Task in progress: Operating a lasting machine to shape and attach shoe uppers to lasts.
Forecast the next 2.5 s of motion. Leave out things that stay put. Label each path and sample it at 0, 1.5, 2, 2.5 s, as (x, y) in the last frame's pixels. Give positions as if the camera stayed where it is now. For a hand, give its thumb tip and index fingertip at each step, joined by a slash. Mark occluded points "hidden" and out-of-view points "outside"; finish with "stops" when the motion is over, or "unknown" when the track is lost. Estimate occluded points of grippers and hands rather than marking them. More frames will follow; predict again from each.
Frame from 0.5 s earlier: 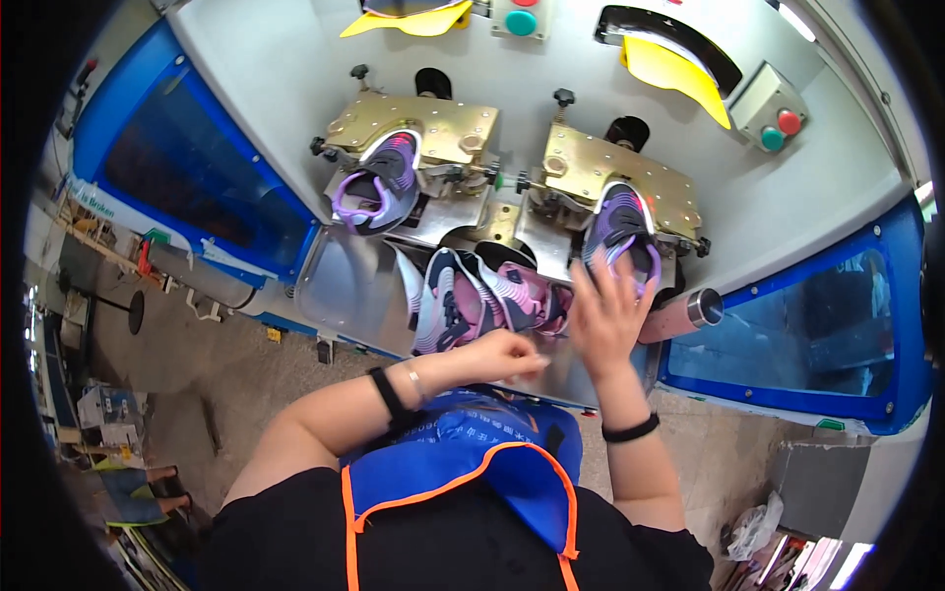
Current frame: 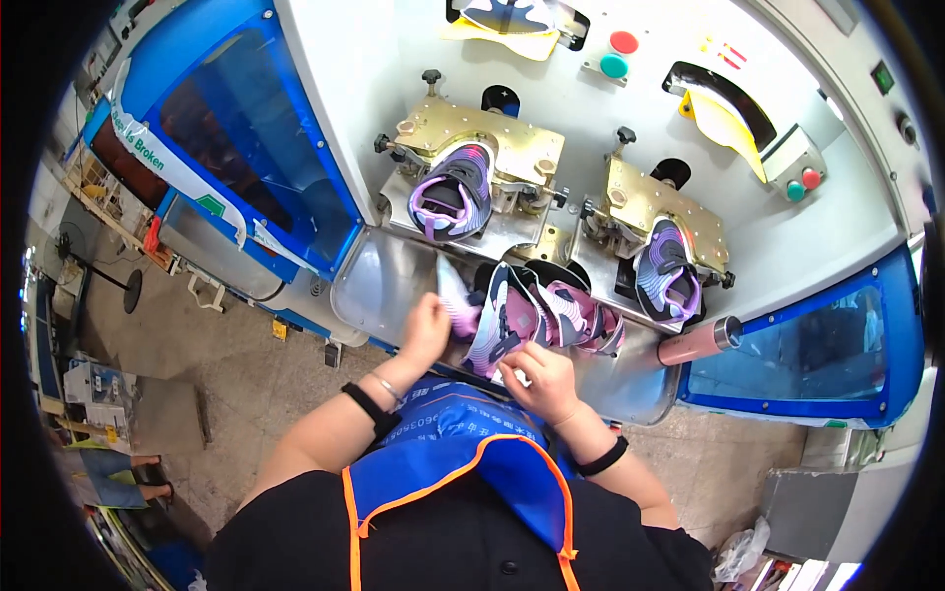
pink and gray shoe upper: (455, 298) (733, 113) (741, 114) (741, 114)
left hand: (436, 307)/(436, 307) (435, 298)/(448, 295) (425, 307)/(436, 309) (502, 359)/(497, 337)
right hand: (503, 367)/(510, 367) (737, 111)/(750, 112) (784, 203)/(798, 198) (582, 369)/(578, 372)

